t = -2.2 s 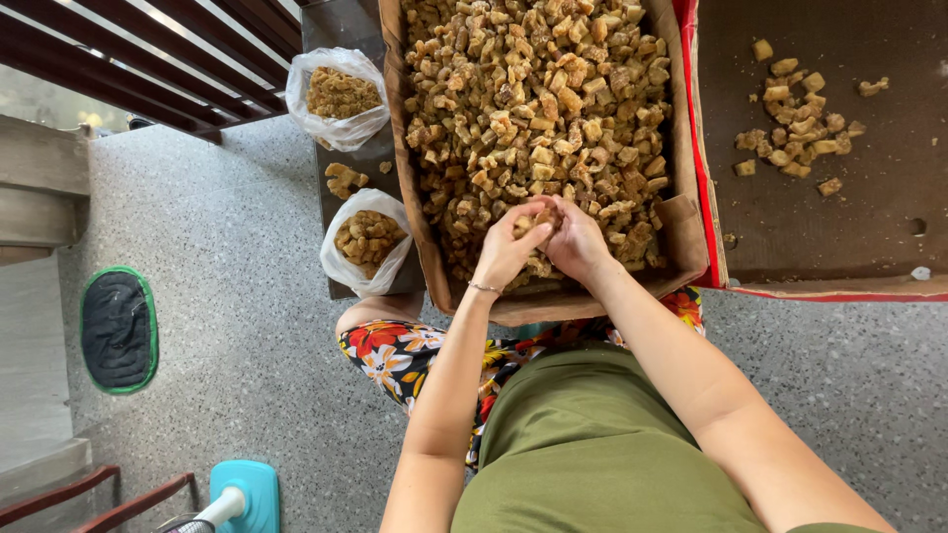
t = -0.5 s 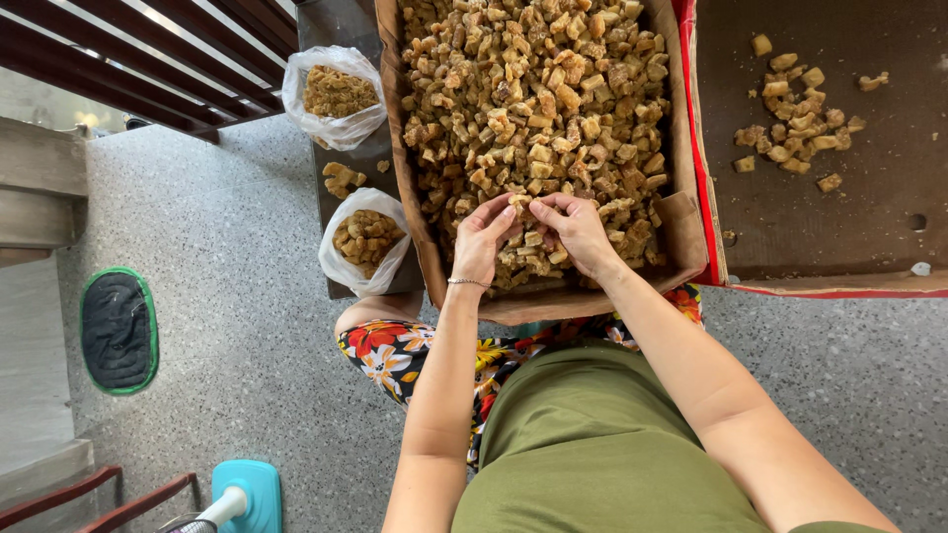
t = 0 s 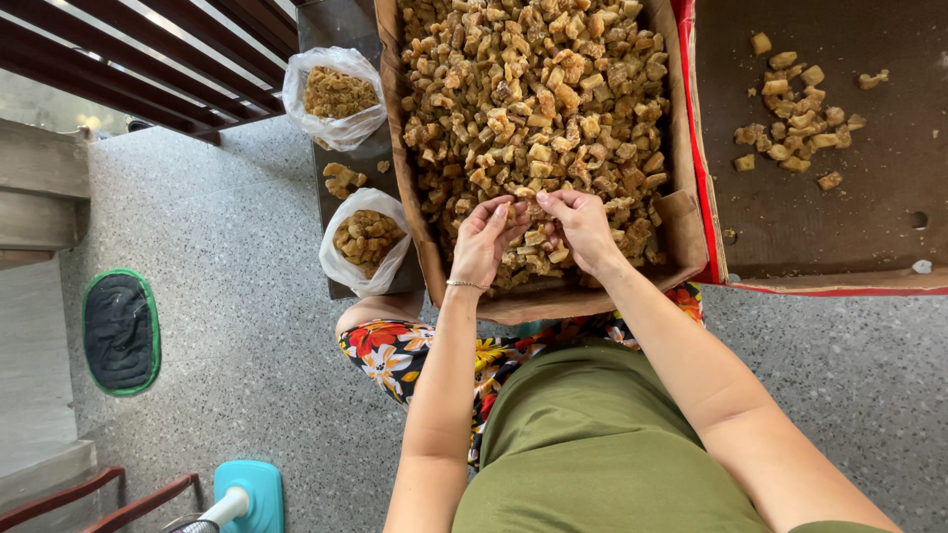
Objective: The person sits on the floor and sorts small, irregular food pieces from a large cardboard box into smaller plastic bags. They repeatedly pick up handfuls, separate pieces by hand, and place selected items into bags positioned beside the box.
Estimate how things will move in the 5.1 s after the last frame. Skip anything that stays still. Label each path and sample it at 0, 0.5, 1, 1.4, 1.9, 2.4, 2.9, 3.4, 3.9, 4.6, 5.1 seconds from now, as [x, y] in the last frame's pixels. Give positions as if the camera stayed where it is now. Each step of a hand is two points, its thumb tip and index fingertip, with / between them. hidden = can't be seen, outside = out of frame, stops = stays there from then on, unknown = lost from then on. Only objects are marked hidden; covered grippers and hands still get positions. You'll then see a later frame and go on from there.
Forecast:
first small handful of golden food pieces: [542, 216] [545, 231] [547, 222] [652, 176] [776, 137] hidden hidden hidden hidden hidden hidden
second small handful of golden food pieces: hidden hidden hidden hidden hidden [520, 181] [537, 201] [539, 224] [539, 222] [621, 190] [784, 143]
left hand: [500, 206]/[510, 197] [516, 200]/[518, 195] [527, 211]/[530, 207] [488, 186]/[488, 173] [477, 170]/[474, 159] [506, 192]/[512, 171] [531, 210]/[528, 195] [519, 206]/[530, 179] [517, 208]/[513, 184] [502, 211]/[502, 193] [531, 198]/[537, 190]
right hand: [541, 195]/[535, 205] [537, 202]/[532, 214] [553, 199]/[541, 207] [664, 138]/[651, 153] [767, 124]/[788, 110] [539, 182]/[529, 172] [551, 182]/[536, 197] [563, 175]/[543, 191] [532, 207]/[526, 208] [618, 165]/[611, 159] [776, 143]/[828, 121]

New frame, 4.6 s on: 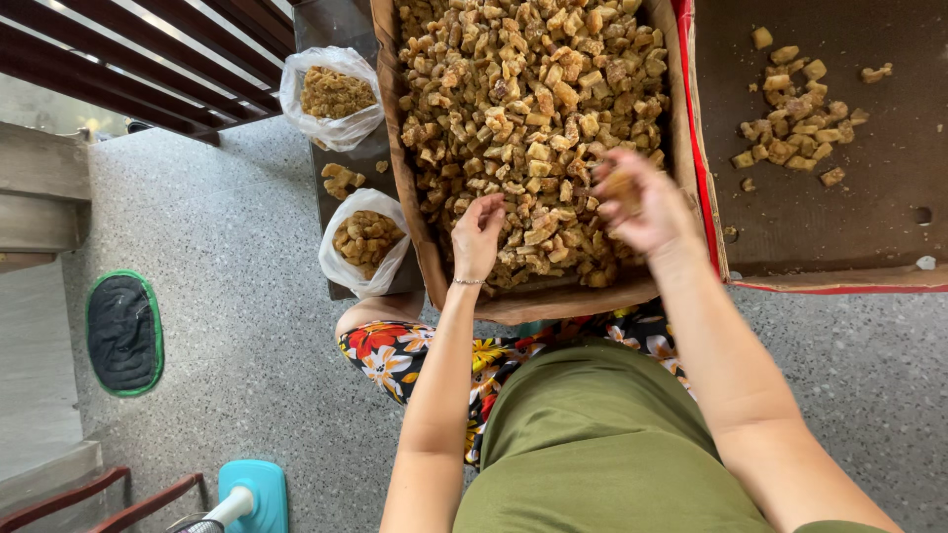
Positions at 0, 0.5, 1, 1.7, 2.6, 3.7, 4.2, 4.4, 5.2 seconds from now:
second small handful of golden food pieces: [619, 190] [783, 139] hidden hidden hidden hidden hidden hidden hidden
large handful of golden food pieces: hidden hidden hidden [614, 202] [578, 193] [553, 195] [568, 194] [559, 193] [565, 204]
left hand: [501, 212]/[500, 194] [529, 198]/[535, 190] [536, 196]/[532, 184] [551, 226]/[551, 199] [531, 206]/[535, 183] [519, 183]/[517, 177] [481, 173]/[511, 177] [496, 176]/[514, 169] [526, 192]/[529, 184]
right hand: [615, 164]/[608, 159] [774, 140]/[827, 116] [635, 173]/[638, 153] [619, 159]/[611, 175] [590, 159]/[577, 180] [551, 175]/[541, 169] [578, 170]/[563, 171] [572, 172]/[553, 175] [573, 172]/[564, 176]

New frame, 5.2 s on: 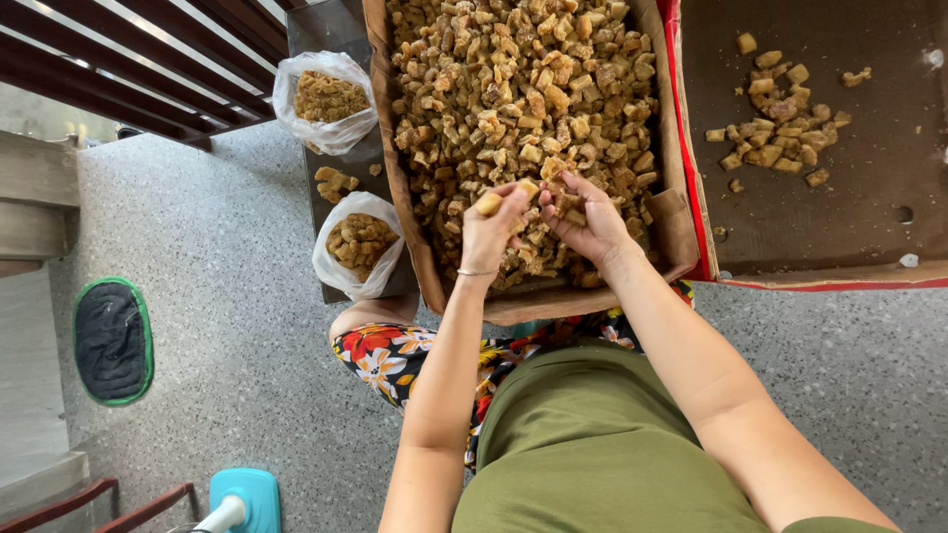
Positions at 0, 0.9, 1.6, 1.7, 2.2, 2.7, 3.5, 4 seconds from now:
large handful of golden food pieces: [560, 204] [551, 223] [541, 222] [538, 222] [544, 220] [538, 221] [536, 216] [547, 215]
left hand: [522, 193]/[524, 184] [507, 190]/[508, 185] [503, 194]/[509, 197] [500, 195]/[503, 200] [531, 200]/[537, 197] [471, 180]/[512, 168] [509, 201]/[514, 194] [497, 201]/[511, 197]
right hand: [568, 173]/[559, 176] [558, 180]/[546, 198] [546, 191]/[529, 195] [546, 191]/[528, 190] [563, 179]/[535, 196] [555, 187]/[543, 189] [533, 200]/[529, 197] [557, 190]/[546, 185]

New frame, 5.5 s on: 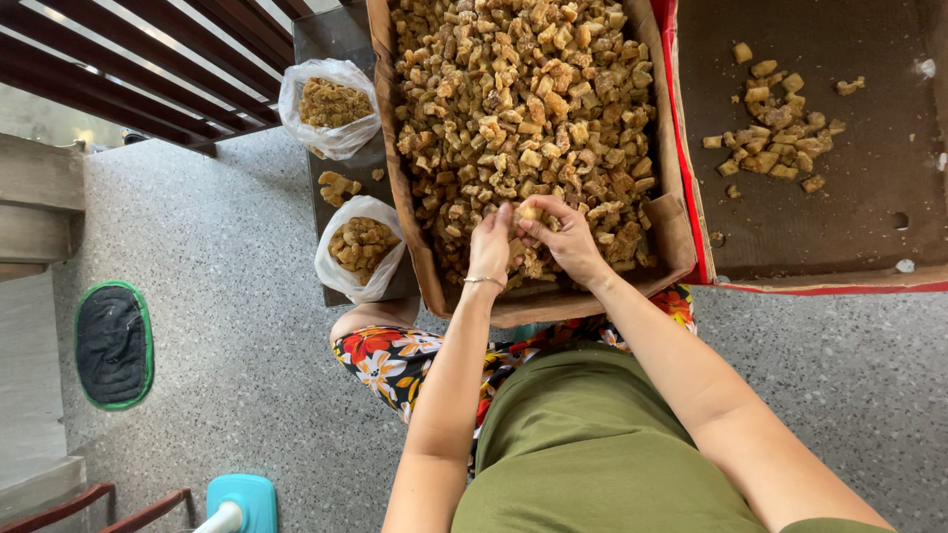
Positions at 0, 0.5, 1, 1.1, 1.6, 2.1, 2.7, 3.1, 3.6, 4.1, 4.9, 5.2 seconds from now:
large handful of golden food pieces: [535, 222] [543, 226] [535, 225] [538, 225] [539, 230] [534, 226] [695, 162] [807, 147] [798, 161] stops
small clump of golden food pieces: hidden hidden hidden hidden hidden hidden hidden hidden [513, 241] [504, 203] [506, 183] [515, 192]
left hand: [505, 207]/[518, 214] [513, 217]/[496, 189] [512, 217]/[504, 195] [518, 216]/[515, 200] [484, 215]/[482, 185] [516, 221]/[521, 171] [516, 240]/[517, 216] [537, 287]/[530, 247] [526, 247]/[510, 225] [480, 202]/[500, 188] [503, 188]/[504, 178] [518, 208]/[514, 186]
right hand: [526, 222]/[523, 210] [551, 192]/[531, 202] [556, 184]/[521, 194] [559, 183]/[520, 195] [551, 197]/[530, 199] [554, 184]/[509, 194] [730, 125]/[701, 138] [894, 118]/[909, 136] [599, 171]/[597, 168] [537, 199]/[527, 187] [528, 193]/[525, 169] [545, 176]/[531, 169]

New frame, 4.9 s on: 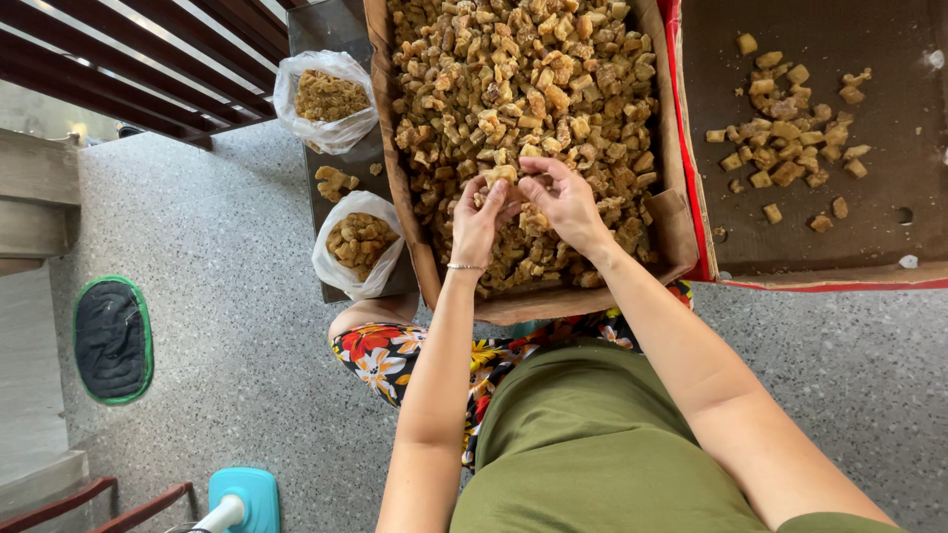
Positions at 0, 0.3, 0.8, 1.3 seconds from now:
left hand: [499, 183]/[500, 173] [515, 203]/[510, 181] [507, 202]/[510, 180] [501, 194]/[503, 184]
right hand: [525, 188]/[522, 164] [541, 170]/[527, 164] [523, 194]/[518, 190] [524, 197]/[519, 193]

